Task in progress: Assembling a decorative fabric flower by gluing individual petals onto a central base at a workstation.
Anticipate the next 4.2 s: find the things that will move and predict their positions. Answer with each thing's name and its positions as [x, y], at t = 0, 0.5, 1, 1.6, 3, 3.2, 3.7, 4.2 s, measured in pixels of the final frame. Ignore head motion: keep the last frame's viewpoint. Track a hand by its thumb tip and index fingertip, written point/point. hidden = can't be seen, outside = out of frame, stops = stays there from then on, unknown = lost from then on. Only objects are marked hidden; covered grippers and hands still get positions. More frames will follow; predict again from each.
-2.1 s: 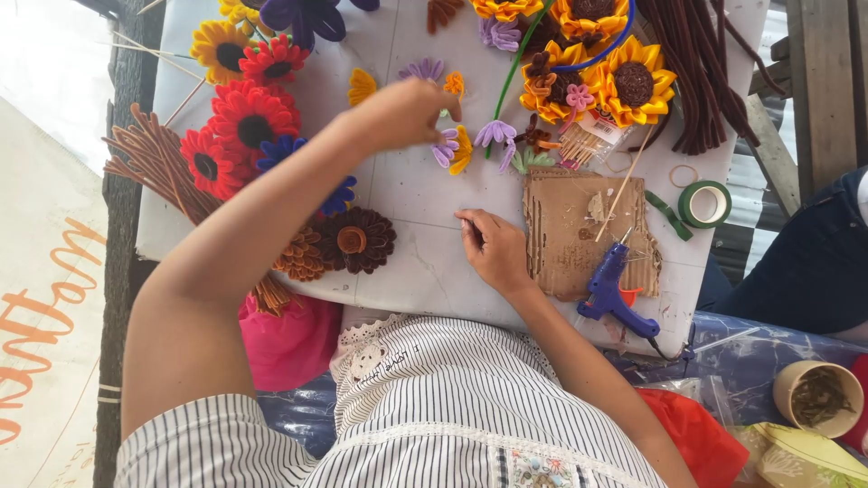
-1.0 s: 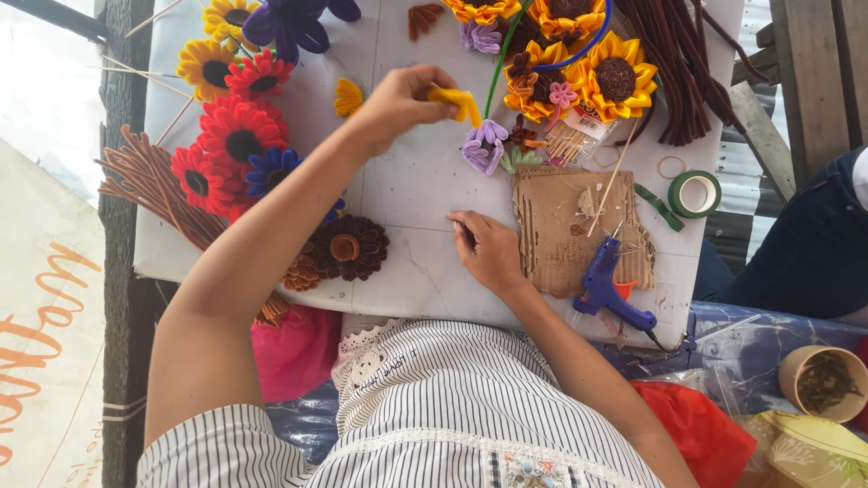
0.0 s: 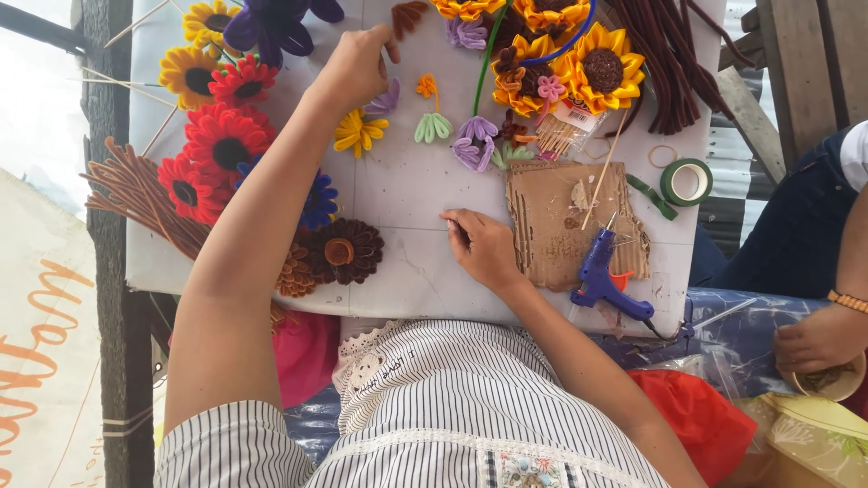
lavender pipe-cleaner petal cluster: [469, 153] [469, 153] [469, 150] [493, 222] [463, 274] [471, 273] stops
lavender pipe-cleaner petal cluster: [479, 130] [479, 130] [475, 140] [491, 201] hidden hidden [447, 264] [447, 264]
lavender pipe-cleaner petal cluster: [384, 98] [394, 90] [447, 54] [453, 49] hidden hidden hidden hidden
lavender pipe-cleaner petal cluster: [467, 34] [467, 34] [468, 35] [452, 27] [445, 257] [443, 260] [418, 294] [418, 294]
green pipe-cleaner stem: [487, 57] [487, 57] [487, 57] [487, 57] [487, 57] [487, 57] [487, 57] [452, 56]
mint green petal cluster: [513, 156] [513, 156] [513, 156] [513, 156] [513, 156] [513, 156] [494, 155] [439, 136]
dark brown petal cluster: hidden hidden hidden [477, 202] [482, 210] [474, 212] [377, 149] [377, 149]
left hand: [372, 82]/[390, 63] [400, 104]/[405, 87] [458, 41]/[441, 23] [453, 37]/[427, 24] [446, 266]/[453, 233] [455, 261]/[454, 234] [450, 252]/[451, 242] [441, 247]/[441, 248]
right hand: [454, 223]/[444, 216] [459, 196]/[465, 168] [467, 161]/[466, 154] [498, 221]/[501, 209] [486, 260]/[471, 236] [481, 228]/[473, 196] [501, 174]/[501, 137] [473, 76]/[458, 63]

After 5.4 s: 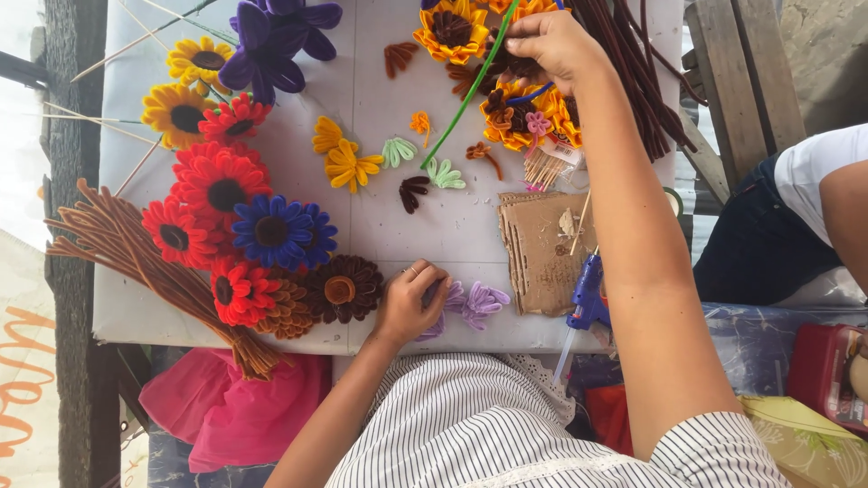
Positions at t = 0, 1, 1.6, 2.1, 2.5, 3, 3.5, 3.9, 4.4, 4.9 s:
green pipe-cleaner stem: [480, 75] [459, 70] [580, 94] [569, 103] stops
bunch of dark brown petals: [510, 61] [510, 61] [510, 61] [487, 93] [489, 53] [400, 103] [421, 108] [367, 102] stops
small orange pipe-cleaner flower: [420, 123] [420, 123] [420, 123] [420, 123] [420, 123] [436, 129] [452, 134] [455, 132] stops
right hand: [506, 47]/[499, 38] [450, 71]/[470, 82] [574, 26]/[575, 31] [465, 95]/[494, 80] [476, 27]/[478, 27] [387, 82]/[385, 84] [427, 95]/[428, 95] [379, 87]/[378, 75] [427, 42]/[434, 48] [432, 66]/[424, 48]

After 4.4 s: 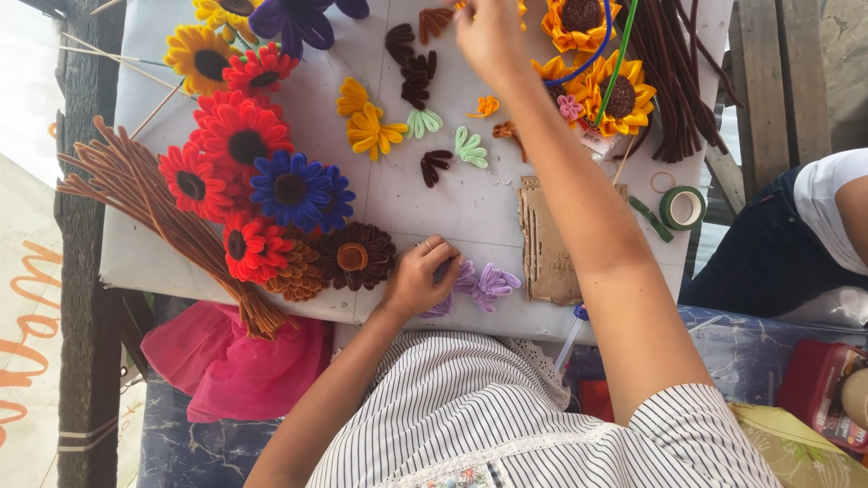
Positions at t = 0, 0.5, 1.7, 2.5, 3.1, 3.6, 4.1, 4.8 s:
yellow pipe-cleaner petal cluster: [376, 134] [376, 134] [376, 134] [376, 134] [376, 134] [376, 134] [400, 125] [424, 120]
dark brown petal cluster: [435, 167] [435, 167] [414, 81] stops
right hand: [464, 9]/[471, 17] [472, 32]/[466, 12] [431, 76]/[421, 44] unknown

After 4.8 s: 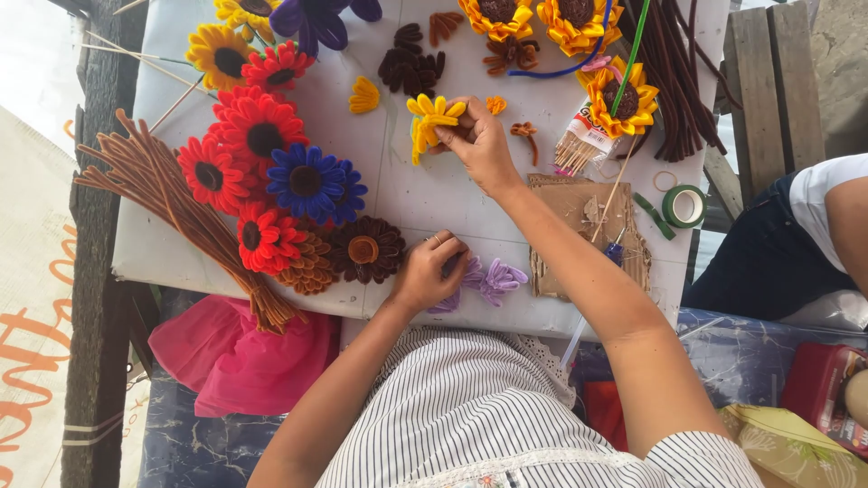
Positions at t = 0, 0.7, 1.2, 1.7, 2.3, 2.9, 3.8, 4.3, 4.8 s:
yellow pipe-cleaner petal cluster: [434, 119] [448, 173] [448, 173] [448, 173] [448, 173] [438, 167] [540, 266] [534, 274] [498, 187]
yellow pipe-cleaner petal cluster: [364, 95] [364, 95] [364, 95] [364, 95] [364, 95] [364, 95] [364, 95] [411, 134] [454, 170]
yellow pipe-cleaner petal cluster: [419, 141] [400, 137] [400, 137] [400, 137] [400, 137] [400, 137] [400, 137] [400, 137] [461, 183]
yellow pipe-cleaner petal cluster: hidden hidden hidden [579, 71] [505, 145] [451, 170] [549, 268] [545, 279] [500, 203]
left hand: [469, 256]/[465, 256] [469, 252]/[465, 257] [469, 251]/[464, 256] [469, 250]/[465, 255] [472, 254]/[467, 257] [473, 256]/[468, 255] [446, 289]/[443, 225] [407, 165]/[373, 101] [429, 199]/[449, 153]
right hand: [435, 126]/[443, 111] [532, 100]/[534, 96] [581, 80]/[609, 66] [565, 74]/[596, 79] [517, 146]/[523, 139] [443, 196]/[437, 152] [526, 264]/[535, 251] [521, 273]/[530, 259] [483, 212]/[498, 173]

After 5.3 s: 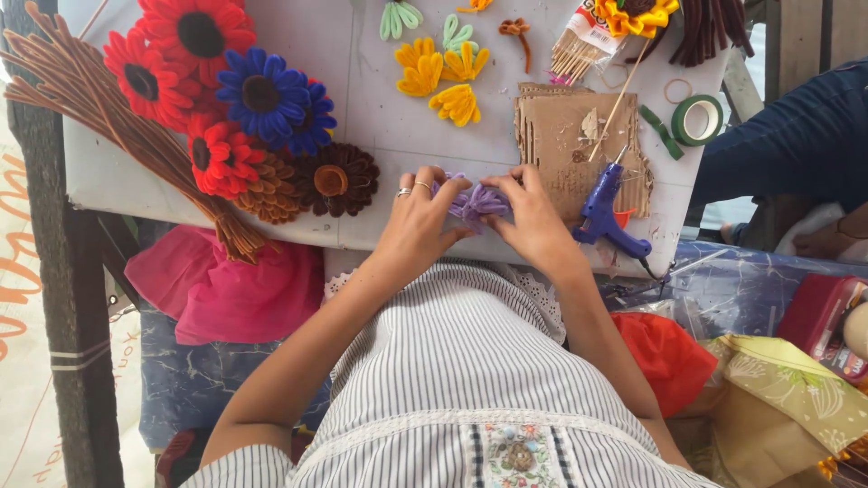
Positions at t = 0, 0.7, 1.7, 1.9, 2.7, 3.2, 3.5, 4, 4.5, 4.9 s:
lavender pipe-cleaner petal cluster: [487, 203] [485, 203] [488, 190] [485, 167] [493, 155] [507, 140] [505, 145] [507, 153] [491, 147] [481, 147]
lavender pipe-cleaner petal cluster: [461, 201] hidden hidden [486, 198] stops
left hand: [462, 226]/[464, 182] [476, 212]/[476, 195] [486, 204]/[474, 184] [486, 185]/[474, 166] [498, 176]/[471, 137] [497, 170]/[496, 147] [497, 160]/[478, 128] [496, 167]/[468, 135] [488, 164]/[463, 123] [495, 170]/[467, 120]
right hand: [485, 217]/[486, 183] [497, 189]/[503, 176] [499, 206]/[513, 189] [503, 184]/[506, 172] [512, 160]/[517, 163] [490, 165]/[503, 146] [503, 162]/[507, 145] [503, 161]/[507, 162] [494, 162]/[504, 153] [502, 159]/[505, 159]

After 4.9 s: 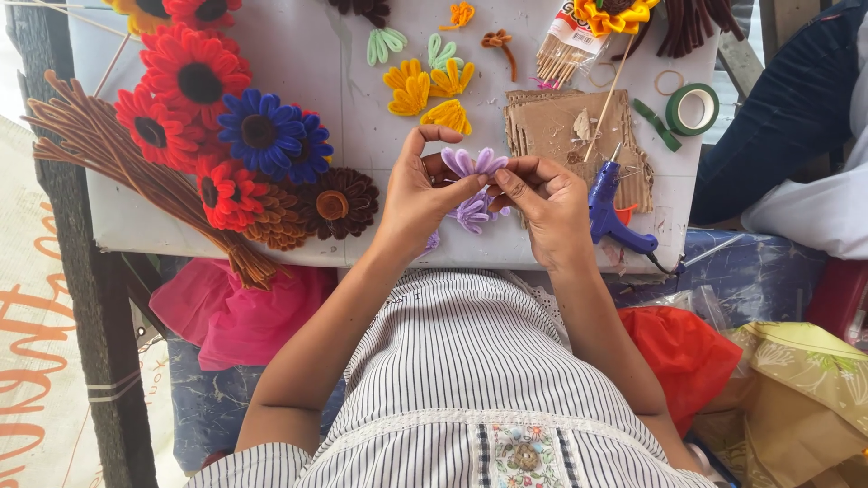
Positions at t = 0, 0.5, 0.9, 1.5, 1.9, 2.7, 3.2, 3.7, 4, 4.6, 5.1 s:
lavender pipe-cleaner petal cluster: [473, 163] [476, 165] [475, 168] [477, 174] [477, 168] [488, 181] [463, 177] [502, 201] [494, 195] [494, 183] [498, 185]
left hand: [489, 183]/[458, 137] [484, 179]/[446, 156] [484, 181]/[448, 161] [483, 188]/[451, 143] [485, 179]/[447, 149] [496, 204]/[470, 144] [476, 204]/[457, 151] [502, 225]/[488, 167] [503, 217]/[483, 159] [493, 195]/[457, 154] [491, 201]/[463, 138]
right hand: [495, 171]/[499, 170] [495, 174]/[498, 176] [499, 173]/[500, 174] [490, 177]/[492, 178] [495, 177]/[497, 177] [510, 175]/[507, 173] [601, 209]/[610, 202] [528, 207]/[530, 193] [503, 203]/[508, 197] [502, 196]/[509, 191] [496, 190]/[504, 181]

